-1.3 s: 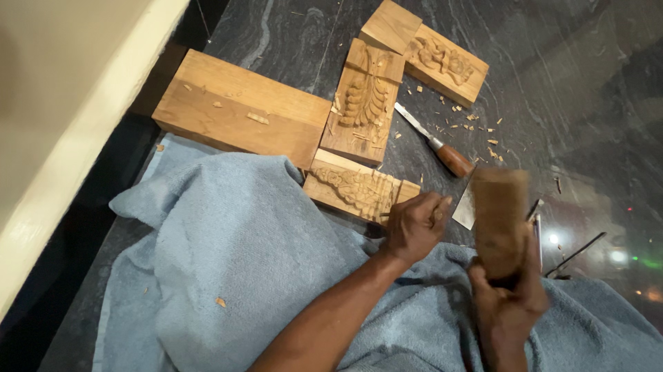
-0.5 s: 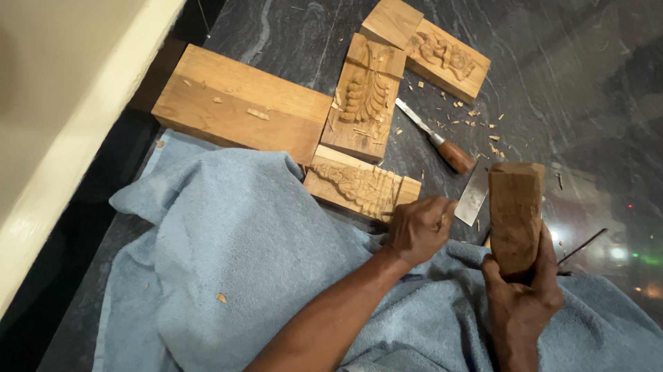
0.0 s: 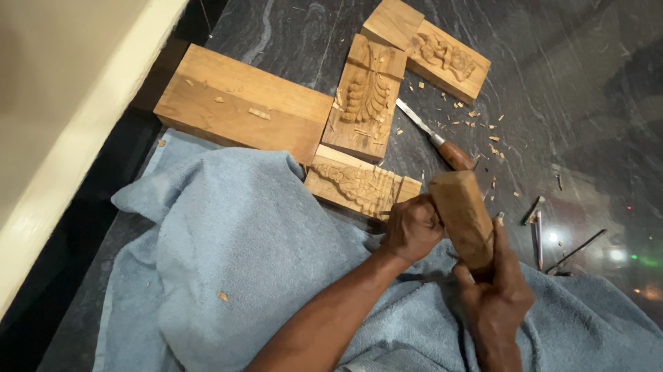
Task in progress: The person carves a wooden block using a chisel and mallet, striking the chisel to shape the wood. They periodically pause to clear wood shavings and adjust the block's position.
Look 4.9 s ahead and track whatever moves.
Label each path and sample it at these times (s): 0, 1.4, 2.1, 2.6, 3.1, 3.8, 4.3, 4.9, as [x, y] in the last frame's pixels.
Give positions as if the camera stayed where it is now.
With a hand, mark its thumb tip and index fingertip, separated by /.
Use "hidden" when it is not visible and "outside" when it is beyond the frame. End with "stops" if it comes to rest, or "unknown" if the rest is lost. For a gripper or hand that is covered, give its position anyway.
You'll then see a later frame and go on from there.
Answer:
wooden mallet: [466, 220] [478, 221] [510, 217] [513, 218] [514, 217] [510, 217] [483, 219] [503, 221]
small carving chisel: hidden [434, 219] [443, 224] [447, 223] [446, 227] [443, 220] [438, 220] hidden
left hand: [451, 210]/[447, 204] [446, 212]/[444, 211] [455, 211]/[449, 214] [454, 212]/[448, 216] [455, 217]/[451, 219] [452, 206]/[446, 212] [444, 210]/[444, 207] [453, 220]/[456, 218]
right hand: [462, 264]/[502, 222] [465, 266]/[510, 223] [488, 257]/[542, 220] [491, 258]/[544, 219] [491, 257]/[543, 222] [487, 259]/[538, 220] [465, 262]/[508, 219] [479, 260]/[529, 222]

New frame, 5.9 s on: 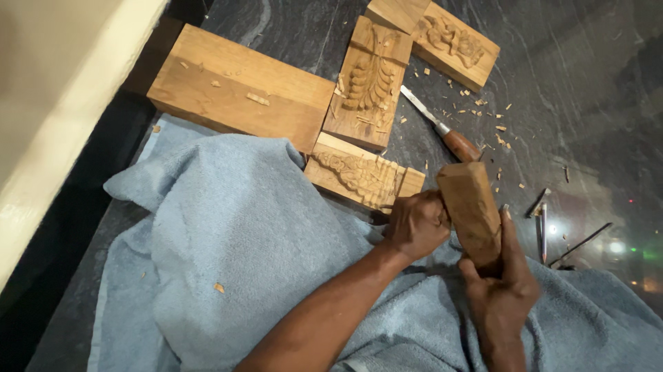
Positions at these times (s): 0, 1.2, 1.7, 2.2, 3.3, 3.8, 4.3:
wooden mallet: [473, 214] [454, 186] [474, 204] stops
small carving chisel: hidden [453, 216] [479, 224] [474, 246] [444, 257] [442, 241] [437, 232]
wood block with ridged tower carving: [363, 177] [363, 177] [363, 177] [375, 193] [384, 208] [384, 197] [387, 197]
left hand: [448, 206]/[444, 209] [430, 146]/[439, 111] [403, 202]/[423, 169] [359, 217]/[383, 163] [375, 239]/[373, 182] [373, 222]/[391, 171] [381, 218]/[385, 170]
right hand: [464, 259]/[507, 215] [442, 209]/[453, 197] [483, 217]/[467, 214] [475, 231]/[467, 223] [440, 266]/[445, 244] [442, 260]/[447, 237] [433, 259]/[442, 231]

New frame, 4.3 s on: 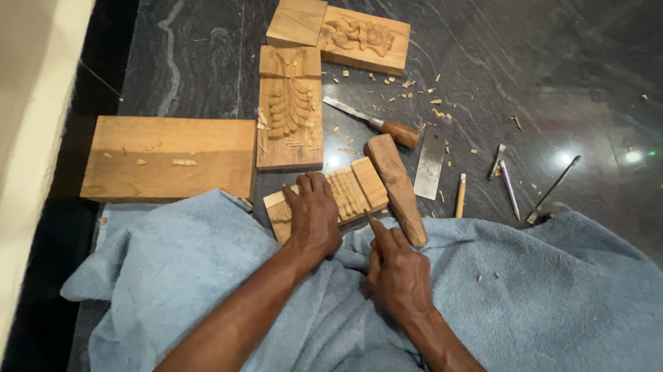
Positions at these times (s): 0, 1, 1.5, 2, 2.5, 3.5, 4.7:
small carving chisel: [371, 222] [360, 212] [356, 206] [358, 203] [359, 207] [364, 217] [357, 213]
left hand: [330, 223]/[316, 178] [327, 225]/[315, 176] [329, 226]/[316, 176] [331, 223]/[317, 178] [330, 225]/[317, 179] [330, 215]/[315, 164] [327, 207]/[320, 162]
right hand: [375, 249]/[375, 220] [366, 242]/[364, 215] [361, 234]/[358, 209] [360, 232]/[358, 204] [358, 239]/[356, 211] [368, 240]/[366, 217] [361, 240]/[361, 216]

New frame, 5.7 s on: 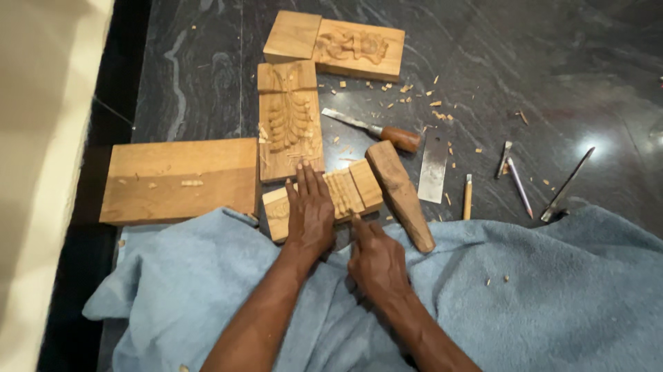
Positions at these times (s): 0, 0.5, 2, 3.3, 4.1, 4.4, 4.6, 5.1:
small carving chisel: [353, 215] [355, 210] [351, 208] [347, 204] [347, 201] [348, 202] [348, 201] [394, 199]
left hand: [329, 208]/[315, 168] [327, 203]/[316, 167] [325, 205]/[312, 168] [327, 202]/[312, 166] [325, 206]/[312, 167] [325, 206]/[313, 168] [324, 209]/[312, 169] [314, 226]/[311, 173]
right hand: [358, 236]/[354, 216] [360, 232]/[353, 211] [354, 232]/[352, 211] [349, 227]/[348, 209] [353, 222]/[347, 208] [353, 221]/[347, 208] [353, 222]/[348, 208] [390, 204]/[392, 184]

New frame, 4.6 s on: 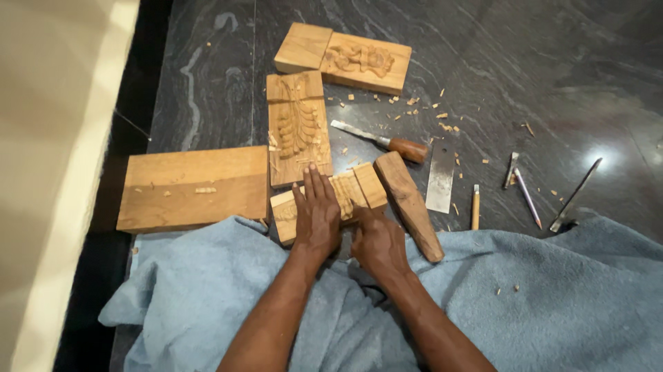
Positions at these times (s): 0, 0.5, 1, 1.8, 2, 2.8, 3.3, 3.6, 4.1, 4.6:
wooden mallet: [408, 205] [408, 205] [408, 205] [408, 205] [416, 205] [432, 197] [452, 174] [475, 159] [364, 181] [342, 190]
small carving chisel: [355, 208] [401, 206] [401, 208] [322, 174] [330, 177] [330, 186] [328, 184] [330, 185] [330, 194] [329, 200]
wood block with ridged tower carving: [336, 202] [335, 210] [354, 220] stops
left hand: [332, 216]/[320, 176] [321, 232]/[319, 180] [349, 225]/[353, 191] [336, 183]/[336, 176] [346, 195]/[345, 191] [351, 192]/[352, 191] [350, 193]/[355, 193] [354, 195]/[356, 190] [349, 197]/[351, 194] [347, 197]/[345, 202]
right hand: [360, 228]/[355, 214] [397, 210]/[398, 191] [414, 215]/[410, 198] [427, 217]/[442, 201] [408, 230]/[431, 218] [420, 225]/[443, 208] [436, 217]/[450, 195] [435, 209]/[456, 161] [396, 187]/[364, 148] [383, 188]/[344, 159]

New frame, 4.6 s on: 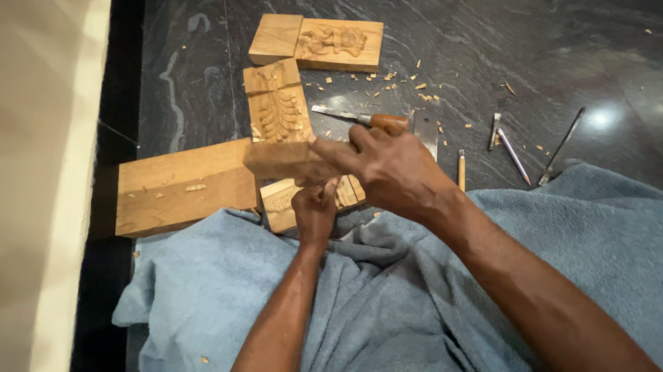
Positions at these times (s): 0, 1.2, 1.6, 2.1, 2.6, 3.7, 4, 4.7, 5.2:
wooden mallet: [298, 161] [297, 160] [378, 122] [416, 102] [419, 95] [428, 90] [424, 94] [414, 98] [371, 126]
small carving chisel: [316, 186] [321, 187] [274, 177] [306, 179] [304, 176] [313, 171] [315, 172] [319, 172] [326, 169]
left hand: [333, 181]/[332, 186] [335, 182]/[335, 178] [299, 169]/[301, 161] [327, 181]/[328, 172] [329, 178]/[327, 171] [333, 173]/[331, 172] [333, 175]/[330, 171] [336, 175]/[332, 174] [339, 174]/[336, 173]
right hand: [360, 164]/[317, 140] [365, 161]/[321, 143] [407, 172]/[405, 114] [432, 163]/[441, 99] [432, 158]/[442, 94] [430, 156]/[441, 91] [431, 159]/[437, 94] [421, 160]/[424, 98] [406, 163]/[381, 124]

